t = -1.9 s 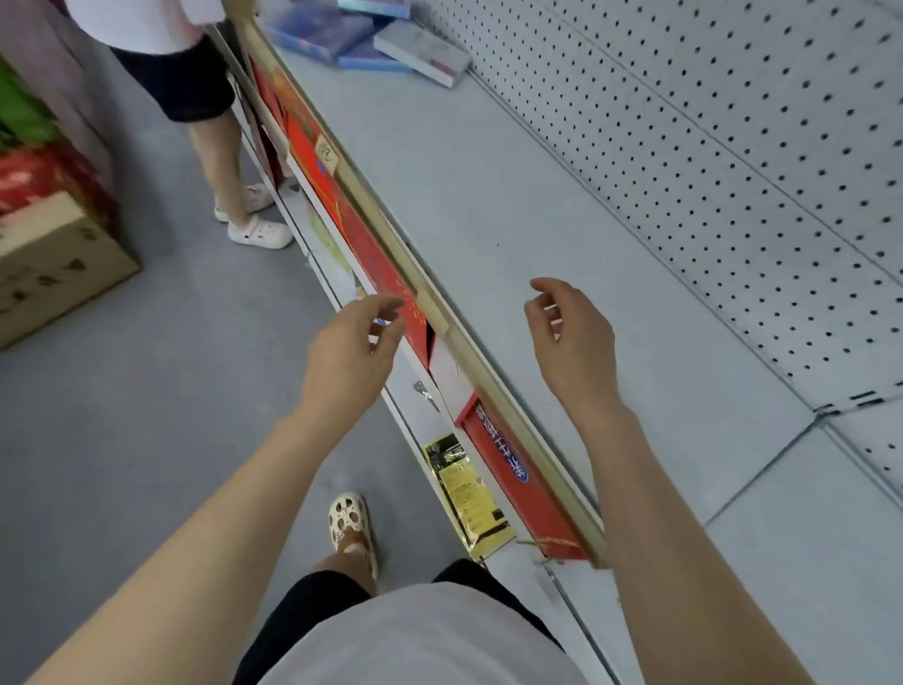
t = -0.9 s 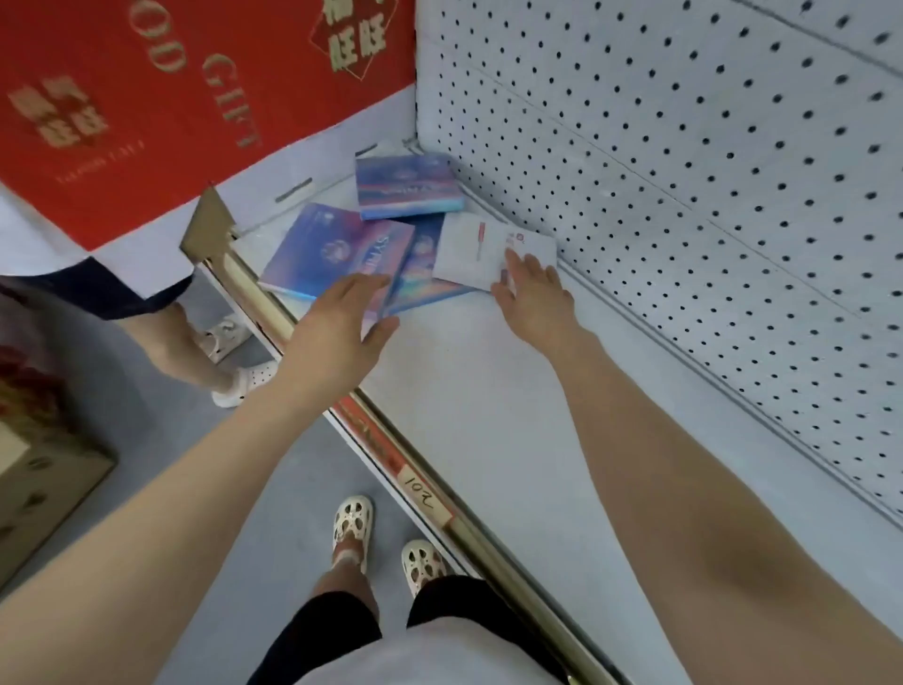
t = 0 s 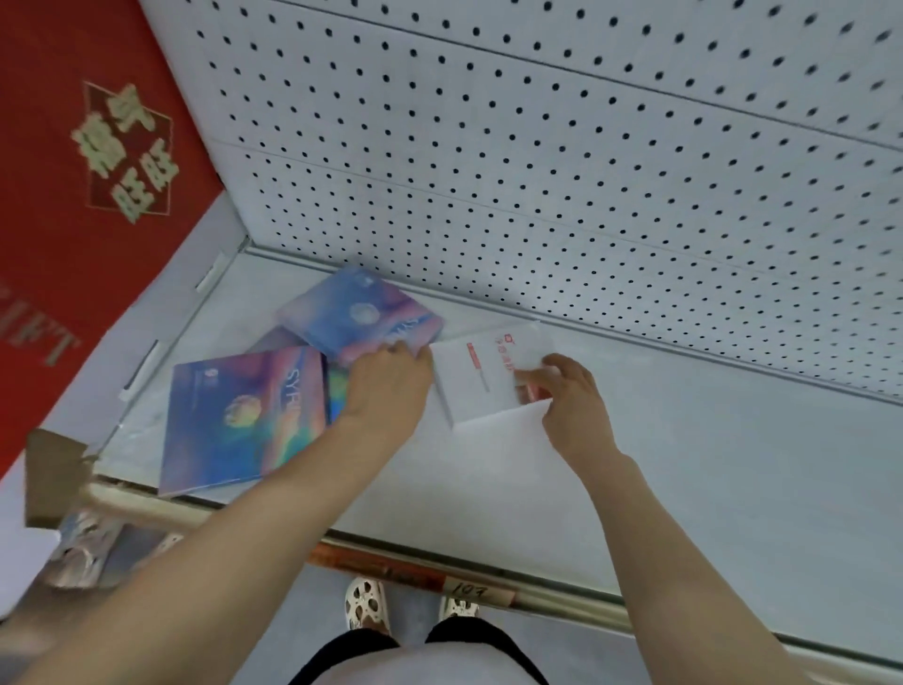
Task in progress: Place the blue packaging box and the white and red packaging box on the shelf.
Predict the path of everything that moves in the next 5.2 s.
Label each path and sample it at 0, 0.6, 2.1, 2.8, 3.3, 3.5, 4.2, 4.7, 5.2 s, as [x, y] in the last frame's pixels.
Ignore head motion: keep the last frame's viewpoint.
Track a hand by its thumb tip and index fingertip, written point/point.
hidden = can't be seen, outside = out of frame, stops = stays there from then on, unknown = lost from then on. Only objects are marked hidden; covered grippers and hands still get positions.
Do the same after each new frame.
white and red box: [494, 371] [520, 378] outside outside outside outside outside outside outside
blue holographic SYRINX box: [358, 316] [412, 339] [743, 577] outside outside outside outside outside outside
left hand: [406, 372]/[417, 351] [419, 356]/[380, 288] [745, 584]/[754, 562] outside outside outside outside outside outside
right hand: [548, 392]/[523, 378] [533, 389]/[613, 327] outside outside outside outside outside outside outside

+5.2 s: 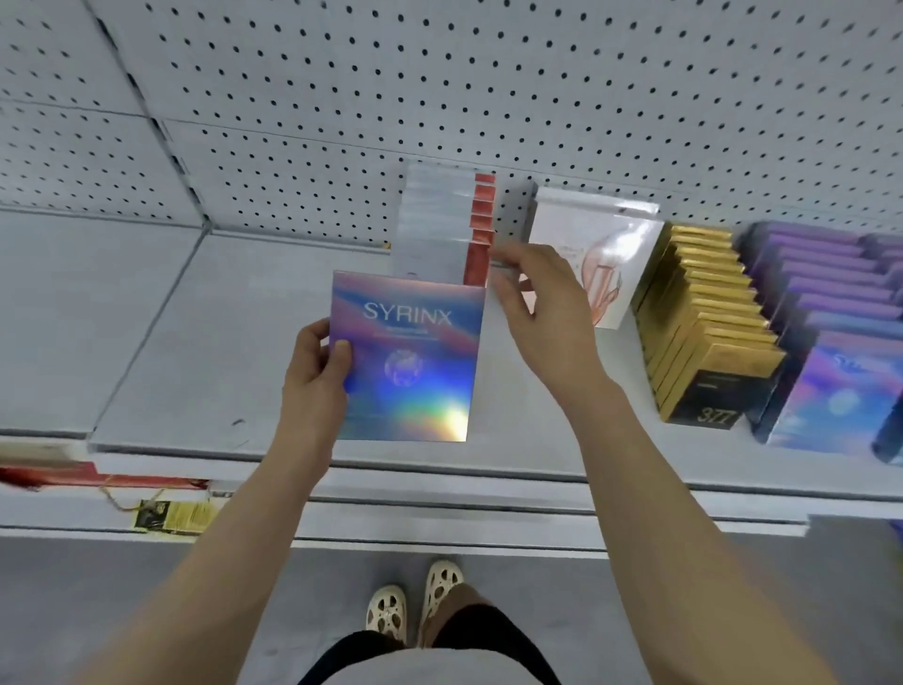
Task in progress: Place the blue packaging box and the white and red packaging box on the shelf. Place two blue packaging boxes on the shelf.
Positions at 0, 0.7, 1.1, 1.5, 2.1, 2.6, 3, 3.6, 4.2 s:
blue holographic SYRINX box: [405, 359] [722, 426] [764, 403] [746, 390] [751, 389] [788, 398] [788, 398] hidden hidden
left hand: [341, 344]/[345, 325] [768, 445]/[748, 410] [813, 469]/[799, 408] [812, 462]/[797, 395] [806, 448]/[785, 405] [664, 442]/[663, 416] [318, 565]/[324, 534] outside outside
right hand: [502, 272]/[497, 250] [846, 407]/[845, 388] [882, 389]/[871, 359] [845, 416]/[864, 342] [867, 400]/[890, 342] [768, 404]/[754, 375] [457, 476]/[437, 453] outside outside

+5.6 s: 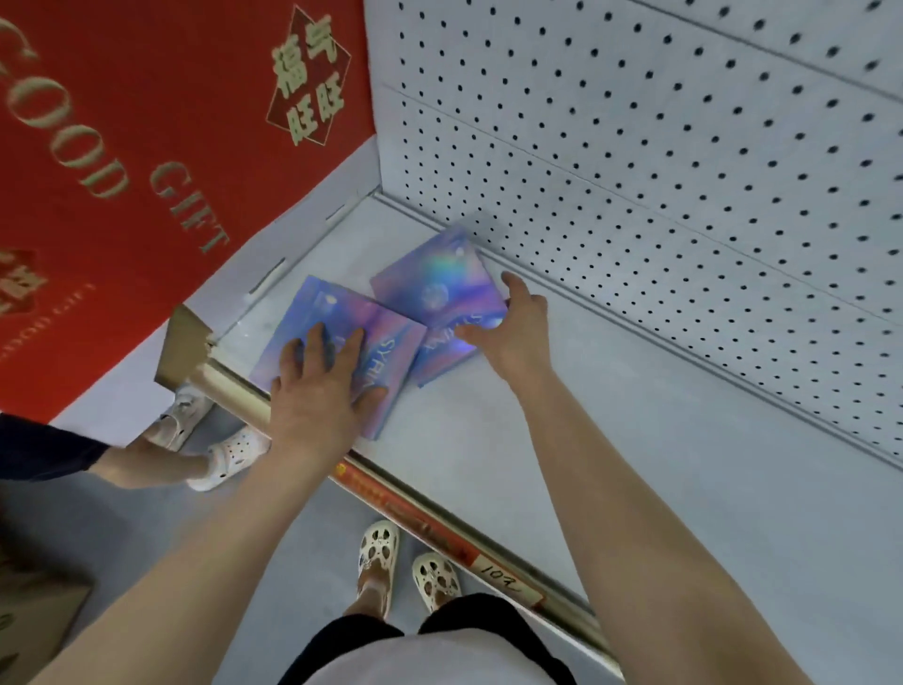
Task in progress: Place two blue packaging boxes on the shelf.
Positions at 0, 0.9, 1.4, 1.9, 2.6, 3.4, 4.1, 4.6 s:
blue holographic SYRINX box: [341, 350] [348, 359] [430, 321] [547, 453] outside outside hidden hidden
blue holographic SYRINX box: [439, 299] [525, 304] [561, 360] [732, 594] outside hidden hidden hidden
left hand: [379, 390]/[354, 334] [402, 350]/[407, 297] [406, 259]/[414, 254] [511, 344]/[517, 345] outside outside outside unknown
right hand: [459, 326]/[498, 275] [557, 344]/[563, 351] [589, 388]/[616, 376] [792, 580]/[806, 584] outside unknown

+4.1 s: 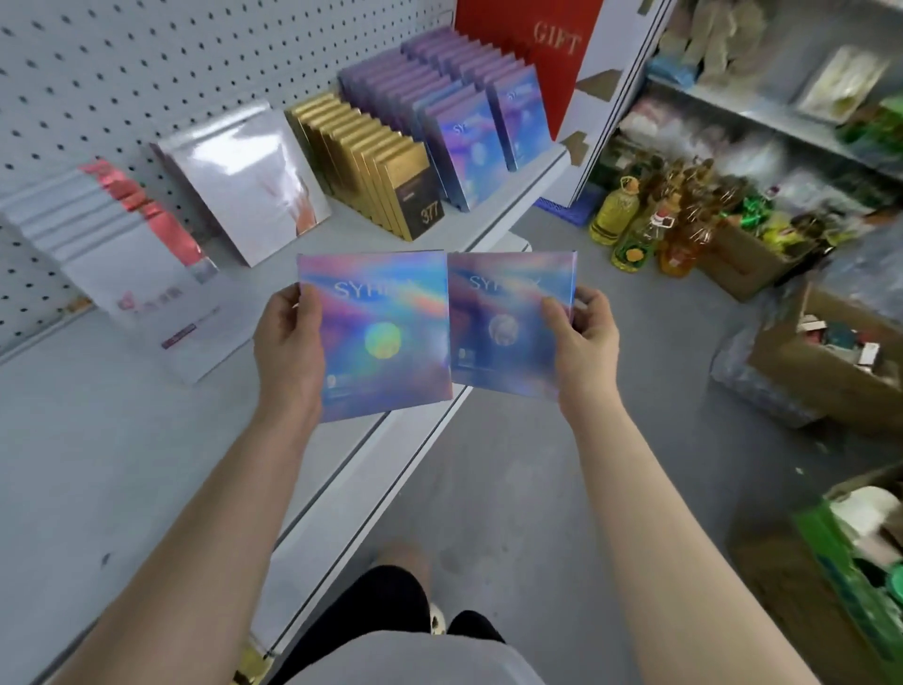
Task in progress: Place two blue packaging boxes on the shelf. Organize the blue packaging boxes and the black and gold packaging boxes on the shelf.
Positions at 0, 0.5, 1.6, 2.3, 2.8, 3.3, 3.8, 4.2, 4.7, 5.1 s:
blue holographic SYRINX box: [378, 335] [455, 155] [506, 111] [517, 125] [540, 134] [492, 156] [476, 161] [456, 126] [451, 134] [457, 129]
blue holographic SYRINX box: [508, 325] [545, 169] [546, 110] [526, 108] [533, 101] stops
row of blue holographic boxes: [416, 106] [416, 106] [416, 106] [416, 106] [416, 106] [416, 106] [441, 69] [432, 55] [422, 69] [423, 73]
left hand: [306, 286]/[318, 294] [406, 120]/[412, 128] [475, 96]/[486, 99] [486, 109]/[494, 109] [508, 119]/[513, 117] [492, 180]/[454, 168] [488, 193]/[445, 167] [462, 144]/[432, 87] [438, 122]/[396, 69] [455, 111]/[394, 58]
right hand: [547, 302]/[555, 294] [577, 148]/[581, 142] [545, 94]/[531, 64] [530, 149]/[514, 79] [541, 85]/[524, 68] [495, 144]/[473, 111] [490, 165]/[454, 104] [450, 137]/[429, 87] [453, 142]/[431, 83] [406, 44]/[405, 48]

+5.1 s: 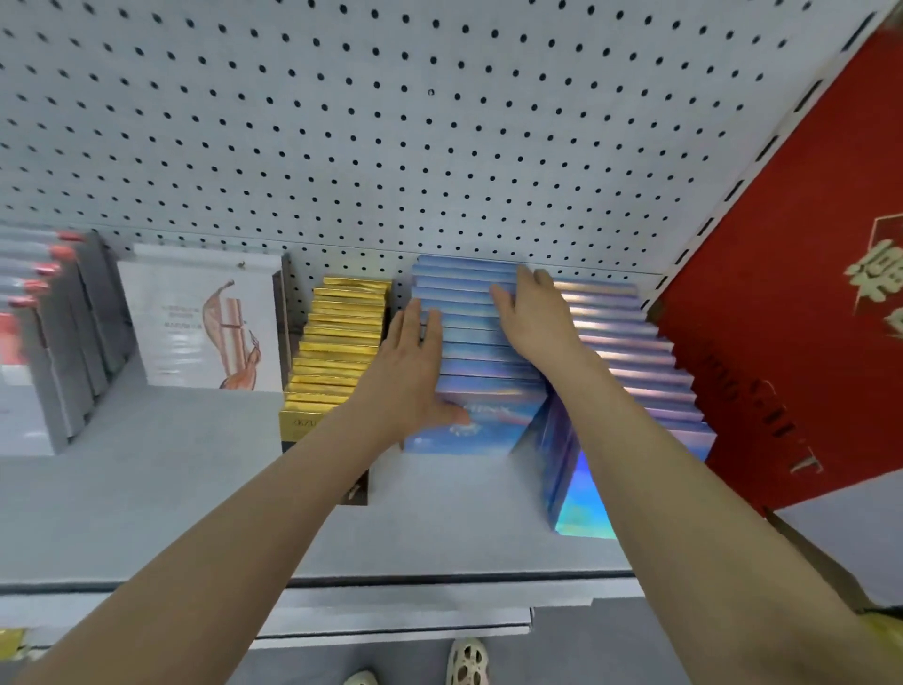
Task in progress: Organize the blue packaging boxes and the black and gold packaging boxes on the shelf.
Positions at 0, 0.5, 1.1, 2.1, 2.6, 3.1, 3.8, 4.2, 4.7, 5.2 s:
blue holographic SYRINX box: [600, 487] [600, 487] [600, 487] [600, 487] [600, 487] [600, 487] [621, 479] [623, 478] [617, 433] [602, 422]
row of blue holographic boxes: [621, 353] [621, 353] [621, 353] [621, 353] [621, 353] [621, 353] [612, 344] [618, 346] [614, 329] [605, 327]
left hand: [471, 408]/[436, 301] [479, 407]/[428, 295] [446, 410]/[429, 300] [429, 286]/[409, 257] [431, 392]/[464, 322] [432, 414]/[455, 335] [576, 449]/[575, 397] [570, 485]/[583, 406] [567, 429]/[594, 375] [576, 413]/[563, 338]
right hand: [498, 288]/[517, 287] [490, 291]/[502, 275] [453, 389]/[484, 309] [458, 415]/[494, 307] [482, 431]/[490, 343] [503, 431]/[515, 330] [625, 505]/[627, 400] [618, 499]/[636, 410] [603, 450]/[623, 377] [596, 433]/[654, 342]

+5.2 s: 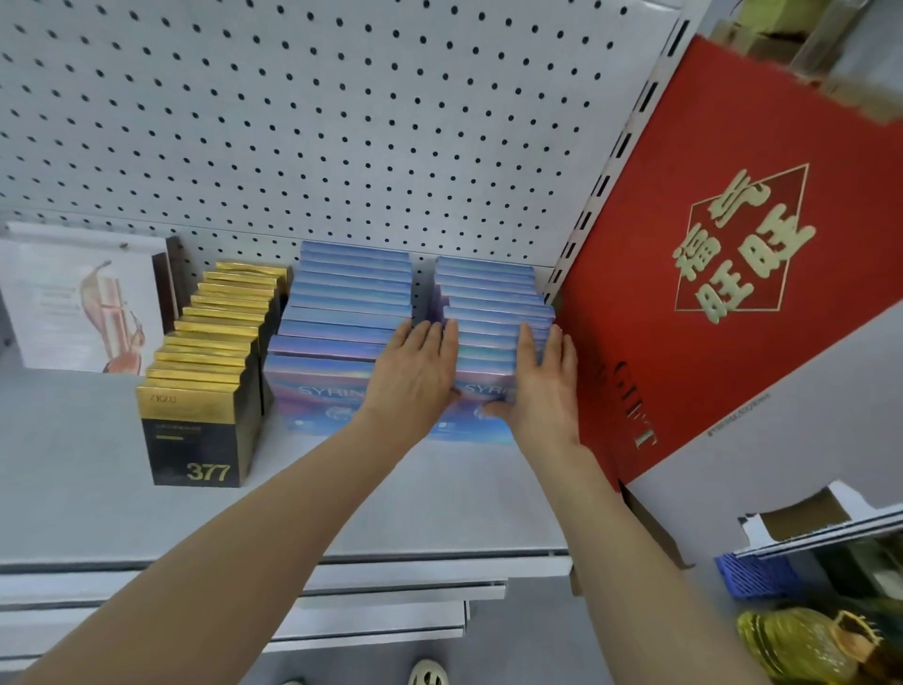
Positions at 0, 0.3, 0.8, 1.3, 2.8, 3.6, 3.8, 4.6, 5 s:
blue holographic SYRINX box: [325, 403] [325, 403] [325, 403] [325, 403] [341, 409] [372, 401] [299, 399] [378, 405] [369, 406]
blue holographic SYRINX box: [477, 404] [478, 406] [485, 412] [483, 411] [501, 408] [465, 405] [480, 412] [472, 405] [465, 407]
left hand: [454, 396]/[441, 322] [460, 387]/[447, 310] [474, 387]/[456, 301] [474, 384]/[456, 301] [326, 397]/[335, 317] [390, 400]/[386, 311] [433, 404]/[432, 316] [402, 395]/[410, 311] [369, 388]/[378, 308]
right hand: [478, 417]/[532, 328] [481, 421]/[520, 344] [497, 316]/[533, 304] [500, 311]/[525, 299] [380, 410]/[380, 335] [463, 335]/[498, 306] [500, 333]/[541, 317] [442, 368]/[477, 330] [446, 407]/[455, 331]

